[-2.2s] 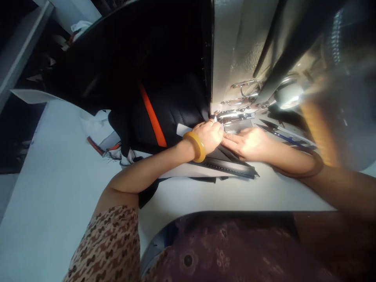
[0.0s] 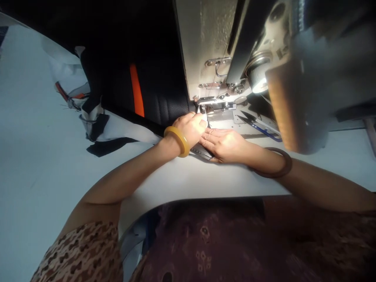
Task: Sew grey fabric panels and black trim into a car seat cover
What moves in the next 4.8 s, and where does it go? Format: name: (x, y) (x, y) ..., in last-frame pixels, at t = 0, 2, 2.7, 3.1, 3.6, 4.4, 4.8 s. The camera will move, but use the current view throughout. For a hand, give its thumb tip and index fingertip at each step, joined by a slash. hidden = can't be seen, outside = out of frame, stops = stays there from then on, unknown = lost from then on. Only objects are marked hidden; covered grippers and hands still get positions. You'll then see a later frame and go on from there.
grey and black car seat cover: (129, 70) (61, 94) (102, 65) (113, 62) (120, 63) (118, 64) (116, 63)
left hand: (199, 125)/(198, 129) (43, 168)/(27, 138) (135, 144)/(139, 136) (127, 143)/(136, 132) (193, 125)/(198, 122) stops
right hand: (205, 155)/(196, 137) (202, 145)/(197, 144) (194, 156)/(186, 142) (186, 156)/(179, 141) (196, 159)/(192, 145) (201, 152)/(198, 148) (196, 155)/(190, 142)

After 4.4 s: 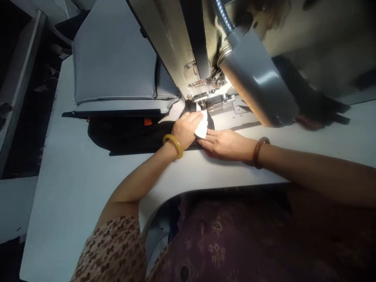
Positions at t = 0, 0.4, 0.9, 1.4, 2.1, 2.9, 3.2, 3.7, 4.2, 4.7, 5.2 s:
left hand: (197, 121)/(202, 116) (196, 121)/(201, 117) (201, 123)/(205, 119) (200, 117)/(204, 115) (195, 120)/(204, 115) (197, 120)/(203, 120) stops
right hand: (205, 146)/(203, 143) (200, 149)/(195, 138) (202, 146)/(198, 140) (197, 142)/(195, 133) (195, 141)/(196, 133) (200, 137)/(196, 133) (202, 137)/(197, 131) (202, 142)/(199, 136) stops

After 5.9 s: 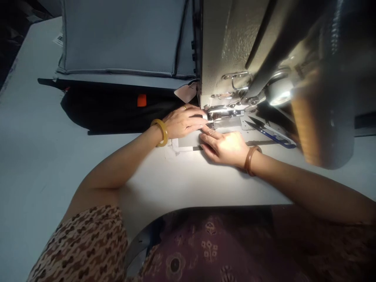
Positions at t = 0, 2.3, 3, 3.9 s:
grey and black car seat cover: (129, 63) (50, 160) (62, 148) (66, 151)
blue thread snips: (271, 132) (273, 113) (259, 117) (195, 163)
left hand: (201, 124)/(207, 122) (124, 221)/(121, 191) (154, 169)/(153, 167) (143, 165)/(155, 166)
right hand: (202, 145)/(202, 136) (271, 123)/(282, 116) (258, 131)/(258, 123) (181, 171)/(200, 171)

